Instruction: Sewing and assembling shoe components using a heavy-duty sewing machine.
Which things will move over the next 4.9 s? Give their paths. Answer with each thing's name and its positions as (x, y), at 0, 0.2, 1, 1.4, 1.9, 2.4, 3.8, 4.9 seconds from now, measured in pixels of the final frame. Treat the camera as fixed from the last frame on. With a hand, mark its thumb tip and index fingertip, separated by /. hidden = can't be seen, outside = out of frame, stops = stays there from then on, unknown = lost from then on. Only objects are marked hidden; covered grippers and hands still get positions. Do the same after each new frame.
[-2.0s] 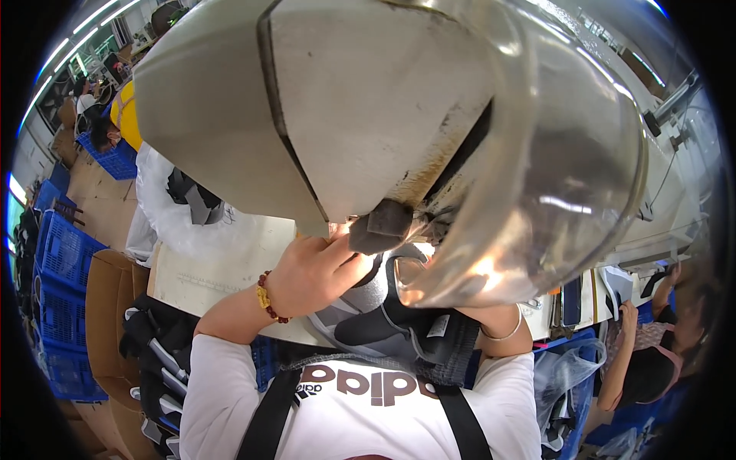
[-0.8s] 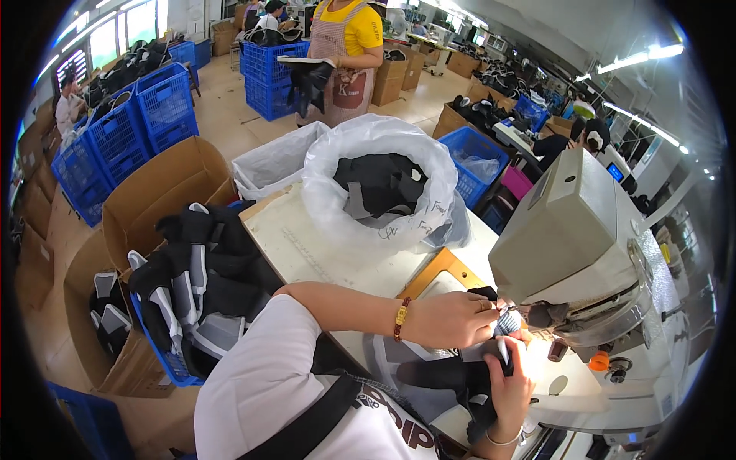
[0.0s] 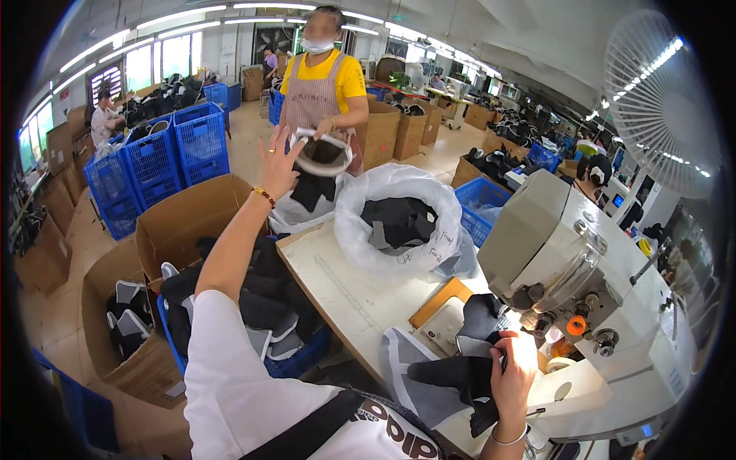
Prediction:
grey and black fabric shoe upper: (451, 368) (451, 369) (451, 369) (454, 373) (455, 372) stops
black fur-lined boot upper with white trim: (320, 161) (328, 200) (299, 233) (278, 249) (264, 255) (221, 295) (239, 292) (239, 292)
left hand: (298, 171)/(302, 146) (295, 184)/(300, 179) (271, 229)/(271, 216) (240, 252)/(234, 229) (222, 263)/(214, 242) (201, 292)/(186, 281) (452, 331)/(462, 333) (457, 336)/(462, 332)
right hand: (495, 353)/(500, 348) (495, 352)/(500, 348) (496, 352)/(500, 349) (503, 353)/(506, 349) (507, 353)/(510, 350) (513, 353)/(515, 351) (500, 356)/(504, 348) (494, 361)/(509, 345)

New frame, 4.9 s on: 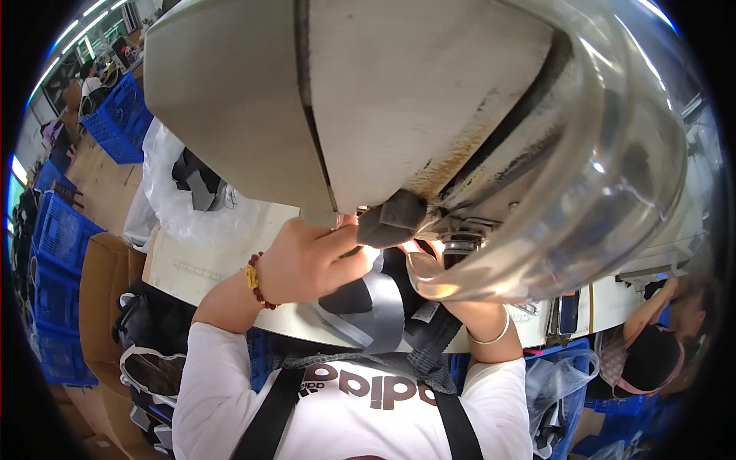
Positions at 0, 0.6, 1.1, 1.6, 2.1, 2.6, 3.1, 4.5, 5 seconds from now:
grey and black fabric shoe upper: (385, 305) (373, 293) (381, 289) (373, 284) (378, 286) (380, 279) (380, 297) (406, 244) (399, 252)
left hand: (350, 258)/(351, 256) (337, 254)/(356, 238) (348, 261)/(354, 253) (347, 238)/(361, 221) (343, 256)/(352, 253) (347, 228)/(343, 223) (365, 247)/(384, 243) (450, 271)/(452, 242) (366, 225)/(372, 225)
right hand: (421, 261)/(428, 227) (419, 270)/(413, 266) (414, 262)/(408, 250) (408, 270)/(397, 247) (410, 257)/(393, 236) (429, 294)/(422, 273) (404, 286)/(387, 253) (407, 265)/(393, 241) (397, 265)/(386, 241)

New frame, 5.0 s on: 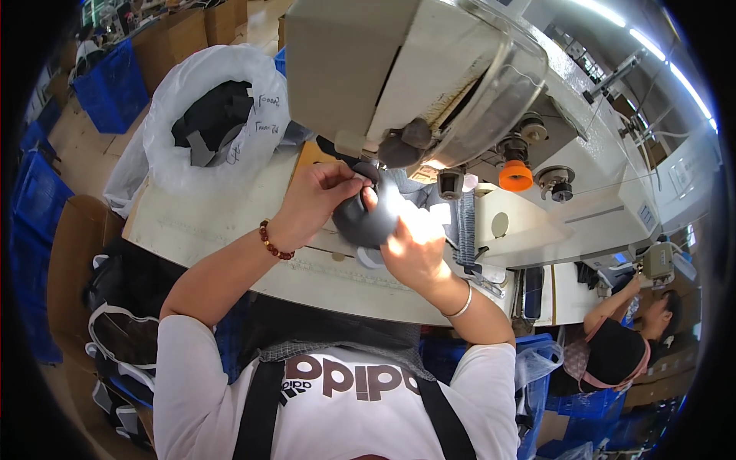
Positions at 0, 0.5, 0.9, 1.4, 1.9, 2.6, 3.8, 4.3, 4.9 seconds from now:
grey and black fabric shoe upper: (385, 213) (373, 215) (363, 216) (368, 231) (378, 223) (373, 224) (363, 223) (357, 229) (359, 235)
left hand: (358, 187)/(363, 188) (350, 190)/(351, 164) (344, 184)/(356, 173) (338, 178)/(340, 170) (377, 211)/(372, 186) (347, 191)/(350, 183) (355, 200)/(353, 182) (353, 211)/(351, 195) (349, 210)/(357, 198)
right hand: (382, 225)/(375, 200) (376, 225)/(373, 203) (379, 222)/(365, 193) (387, 222)/(374, 191) (398, 238)/(397, 211) (387, 221)/(387, 215) (375, 215)/(370, 196) (371, 223)/(365, 204) (376, 231)/(379, 205)

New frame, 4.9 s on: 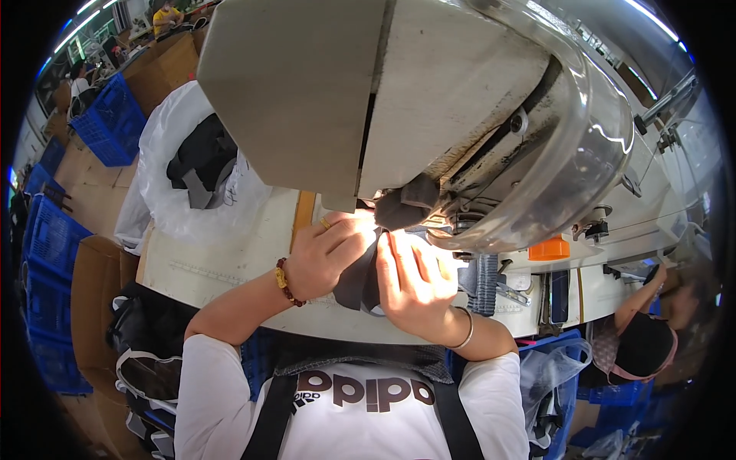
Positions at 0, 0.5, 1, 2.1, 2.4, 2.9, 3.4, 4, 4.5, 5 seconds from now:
grey and black fabric shoe upper: (370, 274) (372, 276) (374, 273) (378, 277) (389, 279) (385, 278) (388, 268) (394, 268) (376, 270) (380, 275)
left hand: (357, 247)/(364, 235) (356, 240)/(364, 231) (354, 239)/(364, 223) (346, 243)/(363, 235) (365, 247)/(369, 238) (353, 250)/(358, 243) (342, 247)/(356, 233) (343, 239)/(355, 238) (340, 239)/(357, 225) (351, 244)/(361, 241)
right hand: (388, 266)/(389, 239) (386, 263)/(384, 242) (395, 253)/(386, 229) (411, 260)/(390, 237) (431, 243)/(393, 231) (416, 248)/(397, 223) (424, 240)/(395, 222) (428, 246)/(422, 235) (405, 269)/(397, 258) (415, 273)/(411, 264)

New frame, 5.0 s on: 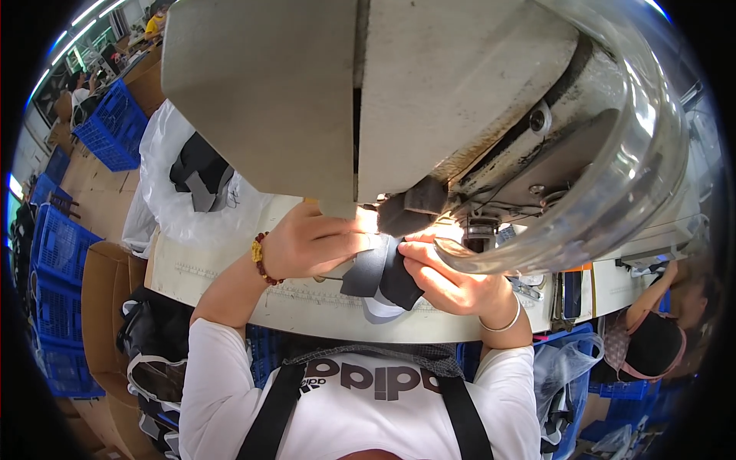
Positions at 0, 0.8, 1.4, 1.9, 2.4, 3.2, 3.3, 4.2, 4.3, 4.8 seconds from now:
grey and black fabric shoe upper: (389, 276) (397, 277) (407, 274) (406, 272) (399, 252) (401, 229) (400, 228) (384, 249) stops
left hand: (359, 245)/(368, 242) (365, 263)/(374, 253) (365, 259)/(367, 253) (357, 243)/(362, 238) (368, 237)/(368, 228) (375, 236)/(380, 223) (374, 237)/(380, 224) (354, 249)/(359, 241) (354, 254)/(357, 245) (363, 255)/(366, 250)
right hand: (425, 272)/(421, 264) (446, 261)/(412, 221) (435, 272)/(430, 247) (432, 247)/(437, 228) (415, 311)/(404, 288) (431, 234)/(419, 224) (424, 233)/(425, 220) (408, 248)/(408, 248) stops

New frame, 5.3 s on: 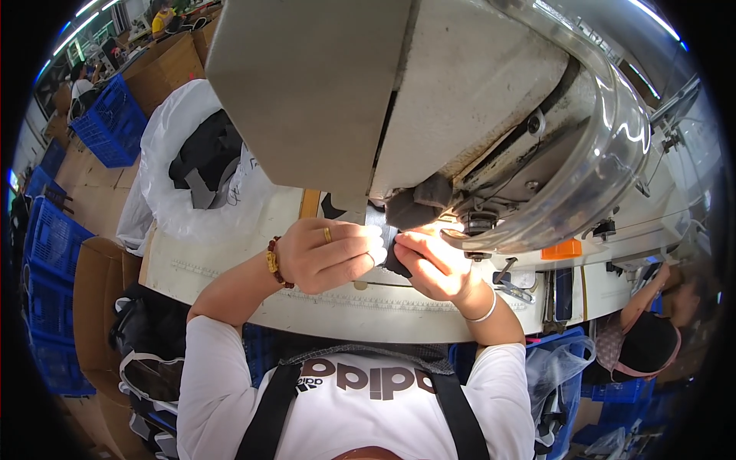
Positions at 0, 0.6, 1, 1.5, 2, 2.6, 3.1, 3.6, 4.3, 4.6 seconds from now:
grey and black fabric shoe upper: (389, 245) (404, 249) (404, 247) (380, 239) hidden hidden (346, 208) (343, 223) (362, 262) (357, 263)
small metal thread snips: (514, 292) (514, 292) (514, 292) (514, 292) (514, 292) (514, 292) (508, 287) (505, 285) (433, 225) (405, 214)
left hand: (363, 258)/(370, 253) (368, 270)/(374, 263) (371, 257)/(373, 251) (363, 245)/(356, 245) (351, 222)/(358, 225) (350, 214)/(364, 212) (347, 217)/(348, 206) (343, 188)/(348, 183) (347, 214)/(353, 200) (351, 216)/(358, 201)
right hand: (408, 252)/(402, 246) (441, 226)/(439, 219) (429, 229)/(427, 221) (429, 236)/(425, 229) (429, 244)/(425, 237) (428, 243)/(426, 238) (455, 270)/(455, 259) (511, 298)/(516, 286) (420, 236)/(440, 218) (402, 220)/(419, 212)

